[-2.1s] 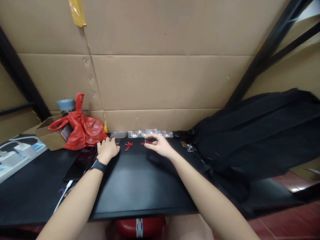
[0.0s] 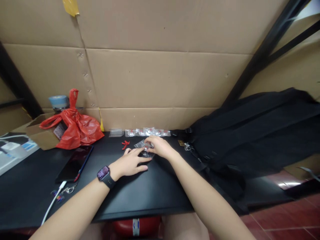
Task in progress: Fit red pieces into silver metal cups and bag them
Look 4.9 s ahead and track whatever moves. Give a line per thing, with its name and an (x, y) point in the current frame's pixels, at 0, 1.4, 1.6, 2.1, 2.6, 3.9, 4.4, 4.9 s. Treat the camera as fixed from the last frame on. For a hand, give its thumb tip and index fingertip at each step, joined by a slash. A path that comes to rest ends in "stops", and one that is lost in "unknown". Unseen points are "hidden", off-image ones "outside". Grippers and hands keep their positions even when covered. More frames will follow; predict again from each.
pair of silver cups with red stems: (148, 145) (143, 145) (143, 147) (141, 145) (139, 139) hidden hidden hidden
small clear plastic bag: (142, 147) (141, 145) (141, 147) (140, 146) (138, 140) hidden hidden hidden
left hand: (147, 168)/(152, 160) (134, 147)/(134, 140) (137, 147)/(139, 147) (134, 146)/(135, 149) (131, 140)/(131, 143) (134, 153)/(134, 152) (134, 146)/(134, 148) (136, 147)/(134, 149)
right hand: (148, 151)/(145, 145) (147, 146)/(150, 149) (145, 149)/(145, 146) (145, 149)/(141, 140) (143, 142)/(144, 132) (152, 147)/(153, 139) (154, 144)/(156, 135) (154, 145)/(155, 136)

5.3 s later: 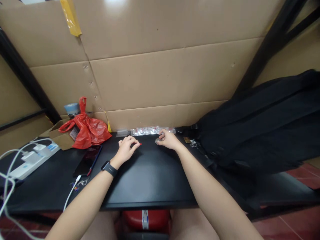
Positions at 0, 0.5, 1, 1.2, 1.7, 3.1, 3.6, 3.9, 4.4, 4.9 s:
silver metal cup: (158, 141) (158, 141) (139, 142) (139, 142) (139, 141) (148, 151) stops
small red plastic piece: (140, 144) (143, 147) (138, 143) (138, 143) (138, 141) (151, 148) (151, 148) (151, 148) hidden hidden
silver metal cup: hidden hidden hidden hidden hidden (158, 142) (158, 142) (152, 139) (138, 138) (137, 139)
small red plastic piece: hidden hidden hidden hidden hidden (131, 144) (131, 143) (132, 142) (136, 139) (135, 140)
left hand: (139, 144)/(139, 146) (142, 147)/(141, 149) (139, 143)/(140, 145) (139, 142)/(140, 144) (137, 142)/(138, 142) (129, 146)/(129, 145) (129, 144)/(129, 144) (133, 143)/(133, 143) (136, 139)/(137, 139) (135, 139)/(136, 139)
right hand: (158, 143)/(159, 136) (157, 142)/(158, 136) (141, 147)/(140, 139) (140, 147)/(140, 139) (140, 141)/(140, 141) (159, 144)/(158, 140) (158, 144)/(158, 140) (152, 142)/(154, 138) (138, 144)/(142, 139) (137, 142)/(140, 139)

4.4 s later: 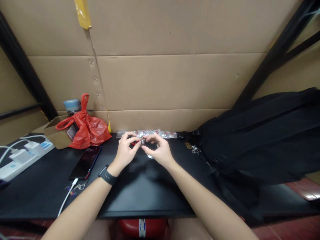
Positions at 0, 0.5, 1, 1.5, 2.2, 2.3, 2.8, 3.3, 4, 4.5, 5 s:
silver metal cup: (150, 155) (150, 155) (150, 155) (150, 155) (144, 147) (144, 146) (143, 145) (147, 142) (160, 136) (163, 149) (159, 150)
small red plastic piece: hidden hidden hidden hidden (146, 144) (146, 143) (147, 147) (150, 144) (162, 137) (165, 150) (161, 151)
silver metal cup: (143, 141) (142, 142) (143, 142) (141, 147) (142, 147) (142, 146) (142, 145) (146, 141) (158, 136) (162, 149) (157, 151)
small clear plastic bag: hidden hidden hidden hidden hidden hidden hidden (118, 136) (143, 141) (153, 150) (149, 150)
left hand: (140, 142)/(141, 142) (140, 142)/(140, 142) (139, 141)/(141, 139) (142, 148)/(143, 148) (141, 145)/(141, 146) (142, 146)/(142, 146) (140, 143)/(141, 145) (123, 141)/(124, 138) (140, 149)/(141, 150) (154, 166)/(158, 160) (153, 168)/(158, 161)
right hand: (143, 147)/(147, 142) (143, 146)/(146, 142) (145, 143)/(145, 145) (148, 148)/(147, 145) (144, 145)/(146, 145) (144, 145)/(146, 145) (142, 150)/(141, 141) (146, 147)/(146, 139) (157, 140)/(156, 132) (164, 157)/(158, 148) (159, 159)/(154, 151)

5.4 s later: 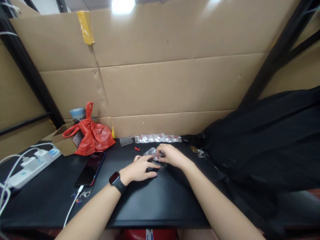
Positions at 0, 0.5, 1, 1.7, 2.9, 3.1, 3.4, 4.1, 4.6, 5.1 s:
silver metal cup: (157, 154) (155, 151) (152, 152) (152, 153) (155, 136) hidden hidden hidden hidden hidden
silver metal cup: (156, 154) (154, 151) (151, 152) (151, 153) (154, 136) hidden hidden hidden hidden hidden
small clear plastic bag: (153, 156) (156, 159) (153, 158) (151, 153) (154, 136) (153, 137) (151, 137) (152, 140) hidden hidden
silver metal cup: hidden hidden hidden hidden (164, 151) (164, 151) (164, 151) (164, 150) (152, 146) (149, 148)
small red plastic piece: hidden hidden hidden hidden (137, 149) (137, 149) (137, 149) (141, 149) (148, 150) (147, 150)
left hand: (156, 176)/(161, 168) (149, 167)/(152, 167) (148, 160)/(149, 157) (149, 154)/(148, 154) (135, 147)/(136, 142) (131, 149)/(135, 147) (134, 151)/(138, 150) (139, 149)/(140, 151) (147, 151)/(146, 147) (149, 150)/(146, 147)
right hand: (160, 160)/(158, 157) (155, 157)/(155, 150) (158, 157)/(157, 156) (154, 158)/(151, 152) (158, 138)/(162, 133) (157, 137)/(159, 133) (154, 140)/(154, 139) (165, 154)/(163, 148) (155, 153)/(154, 144) (151, 155)/(151, 146)

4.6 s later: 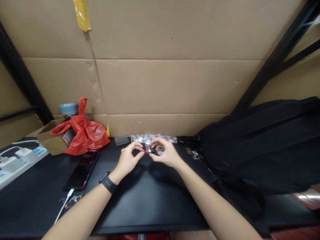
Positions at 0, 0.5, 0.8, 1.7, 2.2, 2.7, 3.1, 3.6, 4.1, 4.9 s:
left hand: (144, 152)/(143, 148) (146, 152)/(143, 149) (145, 152)/(145, 150) (145, 152)/(145, 153) (147, 154)/(146, 154) (142, 153)/(138, 153) (145, 152)/(144, 154) (146, 152)/(139, 148) (147, 151)/(138, 149) (146, 156)/(147, 150)
right hand: (151, 155)/(151, 145) (148, 157)/(148, 148) (147, 158)/(149, 147) (148, 159)/(146, 148) (147, 161)/(144, 151) (146, 160)/(144, 150) (147, 159)/(145, 149) (147, 161)/(146, 151) (147, 152)/(146, 152) (151, 146)/(150, 149)

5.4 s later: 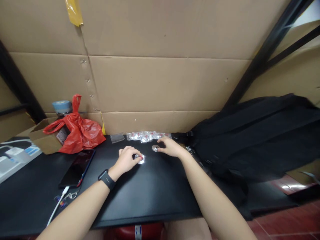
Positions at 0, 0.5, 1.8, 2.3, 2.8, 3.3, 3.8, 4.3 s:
silver metal cup: (141, 159) (140, 159) (140, 159) (140, 159) (140, 159) (141, 155) (138, 147) (138, 150)
small red plastic piece: (141, 157) (140, 157) (140, 157) (140, 157) (140, 157) (139, 155) (137, 147) (136, 150)
silver metal cup: (155, 148) (155, 154) (138, 144) (139, 144) (143, 150) (150, 157) (143, 146) (140, 150)
small red plastic piece: hidden (128, 151) (136, 145) (136, 145) (144, 147) (152, 154) (145, 145) (142, 150)
left hand: (141, 157)/(143, 156) (126, 151)/(127, 152) (138, 145)/(139, 146) (136, 145)/(137, 145) (139, 147)/(141, 144) (140, 154)/(140, 157) (138, 147)/(138, 148) (138, 148)/(138, 149)
right hand: (157, 149)/(156, 143) (157, 159)/(153, 150) (139, 152)/(139, 141) (138, 149)/(141, 146) (145, 146)/(145, 149) (153, 156)/(152, 155) (144, 145)/(146, 146) (140, 149)/(139, 144)

